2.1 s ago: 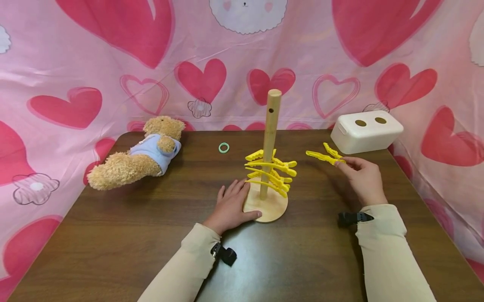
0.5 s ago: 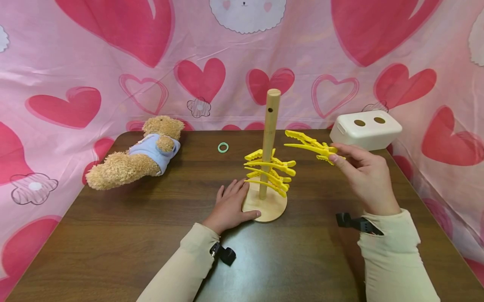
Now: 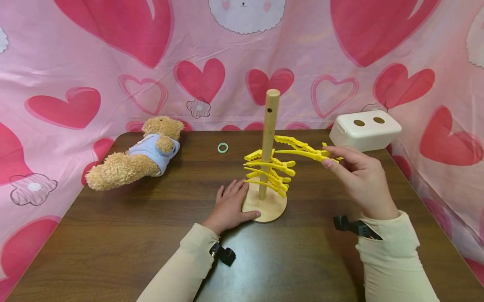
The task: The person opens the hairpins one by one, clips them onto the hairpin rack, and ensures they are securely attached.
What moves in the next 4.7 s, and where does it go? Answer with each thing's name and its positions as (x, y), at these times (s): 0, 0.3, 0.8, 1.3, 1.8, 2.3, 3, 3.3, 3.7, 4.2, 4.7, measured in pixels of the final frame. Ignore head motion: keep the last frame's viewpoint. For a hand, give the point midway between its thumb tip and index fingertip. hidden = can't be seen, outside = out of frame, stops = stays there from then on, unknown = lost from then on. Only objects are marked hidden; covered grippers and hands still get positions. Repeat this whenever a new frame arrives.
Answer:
yellow hair clip: (301, 148) (295, 152) (285, 151) (281, 152) (274, 155) stops
right hand: (325, 156) (317, 159) (308, 158) (309, 154) (296, 158) (294, 157) (302, 153) (309, 152) (320, 149) (328, 153) (332, 157)

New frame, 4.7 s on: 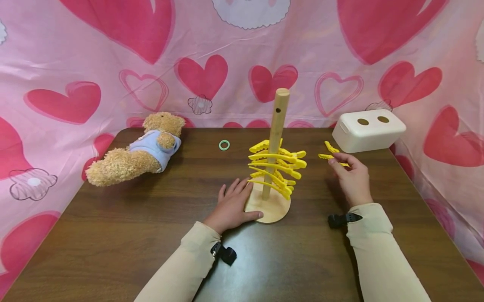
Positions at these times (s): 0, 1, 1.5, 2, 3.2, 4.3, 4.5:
yellow hair clip: (278, 154) (278, 154) (278, 154) (278, 154) (278, 154) (277, 159) (275, 164)
yellow hair clip: (332, 159) (332, 159) (334, 161) (338, 156) (328, 136) (311, 147) (306, 150)
wooden hairpin rack: (271, 164) (271, 164) (271, 164) (271, 164) (271, 164) (271, 168) (269, 174)
right hand: (335, 156) (354, 165) (352, 170) (356, 159) (350, 141) (338, 154) (334, 155)

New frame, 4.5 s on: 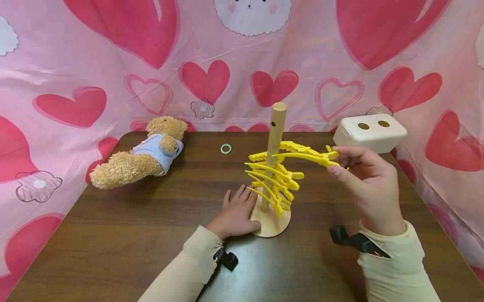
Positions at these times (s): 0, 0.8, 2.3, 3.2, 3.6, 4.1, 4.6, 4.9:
yellow hair clip: (306, 154) (295, 158) (277, 152) stops
left hand: (260, 208) (269, 212) unknown
right hand: (335, 159) (322, 166) (305, 153) (331, 149) (341, 150) (351, 157) (355, 163) (352, 166)

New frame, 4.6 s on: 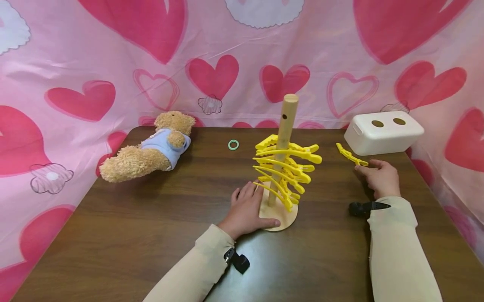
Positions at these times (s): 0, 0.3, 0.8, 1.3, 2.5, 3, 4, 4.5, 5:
yellow hair clip: (351, 156) (351, 156) (350, 149) (355, 133) (336, 145) (322, 146) (315, 144) (303, 141) (299, 138)
right hand: (367, 163) (363, 166) (366, 155) (377, 137) (370, 147) (355, 150) (348, 147) (333, 147) (331, 142)

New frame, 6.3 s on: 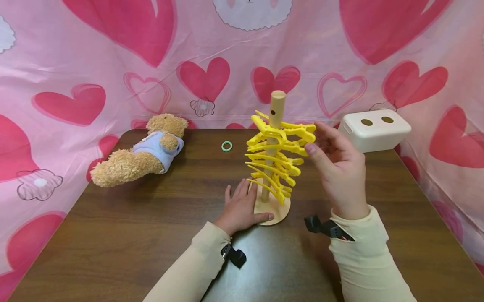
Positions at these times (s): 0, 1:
right hand: (312, 133) (299, 144)

